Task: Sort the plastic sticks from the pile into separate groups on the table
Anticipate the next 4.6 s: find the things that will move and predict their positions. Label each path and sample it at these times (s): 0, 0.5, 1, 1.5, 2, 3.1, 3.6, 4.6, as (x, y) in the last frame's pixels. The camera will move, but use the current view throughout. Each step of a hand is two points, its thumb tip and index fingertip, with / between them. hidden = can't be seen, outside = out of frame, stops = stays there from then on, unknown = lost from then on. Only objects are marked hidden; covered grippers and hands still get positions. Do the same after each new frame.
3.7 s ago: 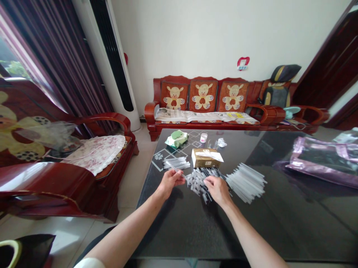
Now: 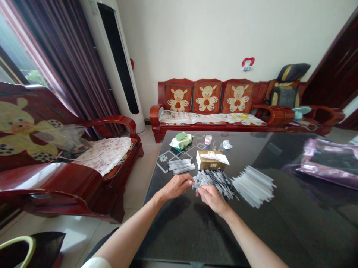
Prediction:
translucent plastic pen barrel: (199, 188) (198, 186) (199, 190) (200, 187) (200, 192) (198, 190) (209, 196) (251, 180)
left hand: (192, 181)/(192, 187) (191, 177)/(185, 186) (194, 181)/(193, 188) (193, 179)/(186, 188) (195, 183)/(192, 188) (193, 180)/(191, 188) (193, 180)/(192, 183) (195, 186)/(193, 184)
right hand: (198, 188)/(198, 198) (199, 189)/(199, 194) (198, 187)/(197, 198) (200, 190)/(200, 195) (198, 189)/(197, 200) (198, 189)/(199, 201) (206, 186)/(205, 195) (246, 176)/(242, 171)

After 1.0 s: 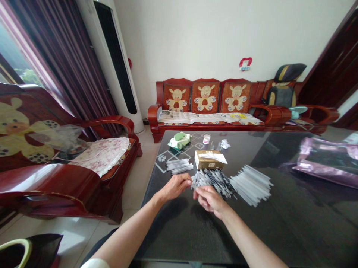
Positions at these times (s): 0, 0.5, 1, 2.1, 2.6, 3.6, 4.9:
translucent plastic pen barrel: (197, 190) (198, 187) (198, 191) (197, 190) (207, 195) (248, 179) hidden
left hand: (192, 181)/(191, 187) (192, 179)/(184, 187) (193, 183)/(190, 188) (191, 180)/(189, 187) (191, 180)/(190, 183) (193, 185)/(191, 184) (180, 173)/(176, 161)
right hand: (196, 187)/(195, 198) (198, 190)/(198, 194) (196, 189)/(195, 200) (196, 189)/(197, 200) (204, 185)/(204, 194) (243, 175)/(240, 170) (209, 180)/(208, 182)

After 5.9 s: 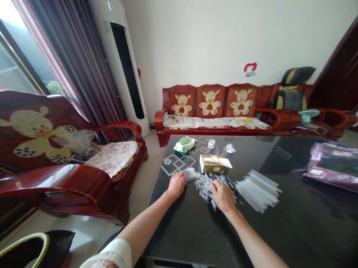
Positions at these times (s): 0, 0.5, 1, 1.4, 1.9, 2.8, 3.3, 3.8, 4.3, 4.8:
thin black pen refill: hidden (217, 184) (204, 188) (201, 188) (202, 186) (201, 188) (201, 189) stops
left hand: (186, 182)/(187, 180) (185, 179)/(189, 179) (195, 180)/(194, 179) (194, 177)/(195, 179) stops
right hand: (213, 184)/(212, 186) (215, 183)/(214, 185) (203, 185)/(201, 193) (202, 185)/(200, 194) (207, 183)/(204, 189) (216, 185)/(211, 181) (202, 184)/(200, 192) (201, 185)/(199, 193) (201, 184)/(200, 192) (200, 187)/(200, 193)

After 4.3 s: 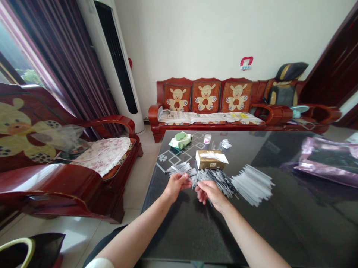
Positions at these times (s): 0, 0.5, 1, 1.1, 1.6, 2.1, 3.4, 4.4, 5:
translucent plastic pen barrel: (181, 174) (182, 175) (183, 175) (182, 175) (183, 175) (181, 175) (189, 178) (198, 188) (199, 187)
thin black pen refill: (196, 185) (195, 185) (194, 185) (191, 181) (189, 181) hidden hidden hidden hidden
small gray pen tip: hidden hidden hidden hidden hidden (212, 178) (197, 188) hidden (196, 184)
left hand: (189, 174)/(189, 177) (190, 174)/(190, 178) (191, 175)/(191, 178) (190, 174)/(191, 178) (190, 174)/(189, 178) (189, 174)/(188, 178) (197, 182)/(195, 180) (195, 181)/(193, 187) (195, 182)/(197, 184)
right hand: (198, 181)/(197, 189) (196, 184)/(197, 189) (197, 186)/(198, 189) (199, 182)/(197, 190) (198, 185)/(198, 192) (211, 176)/(211, 182) (199, 186)/(198, 193) (198, 186)/(197, 196) (197, 185)/(195, 196)

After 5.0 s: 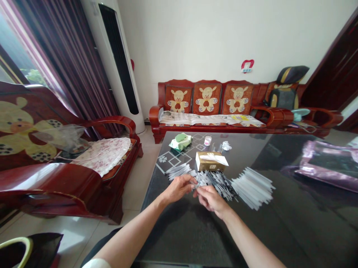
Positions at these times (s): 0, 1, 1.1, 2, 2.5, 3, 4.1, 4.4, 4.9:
translucent plastic pen barrel: (198, 189) (197, 188) (197, 189) (200, 193) (216, 188) (252, 181) hidden hidden hidden
left hand: (194, 185)/(197, 186) (195, 185)/(195, 189) (195, 184)/(194, 190) (196, 188)/(196, 190) (178, 169)/(177, 177) (192, 182)/(189, 186) (199, 191)/(197, 189) (187, 183)/(188, 183) (176, 183)/(179, 179)
right hand: (197, 187)/(195, 198) (197, 189)/(197, 200) (196, 189)/(198, 198) (198, 189)/(196, 200) (209, 187)/(208, 187) (246, 177)/(242, 174) (199, 195)/(197, 202) (207, 186)/(207, 192) (212, 183)/(209, 185)

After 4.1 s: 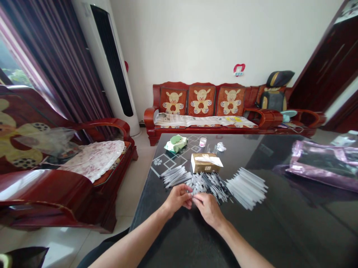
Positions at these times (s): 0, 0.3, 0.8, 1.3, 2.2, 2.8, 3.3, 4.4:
translucent plastic pen barrel: hidden hidden (171, 178) (180, 177) stops
thin black pen refill: hidden hidden (208, 187) (194, 194) (193, 190) (192, 191) (191, 190) (194, 192)
left hand: (194, 194)/(192, 191) (183, 186)/(183, 185) (171, 186)/(174, 181) (188, 186)/(187, 183) (185, 179)/(186, 182) stops
right hand: (194, 197)/(193, 205) (202, 188)/(202, 194) (207, 185)/(205, 186) (194, 190)/(189, 196) (195, 187)/(191, 196) (193, 189)/(192, 196) (193, 190)/(193, 196) (193, 192)/(195, 192)

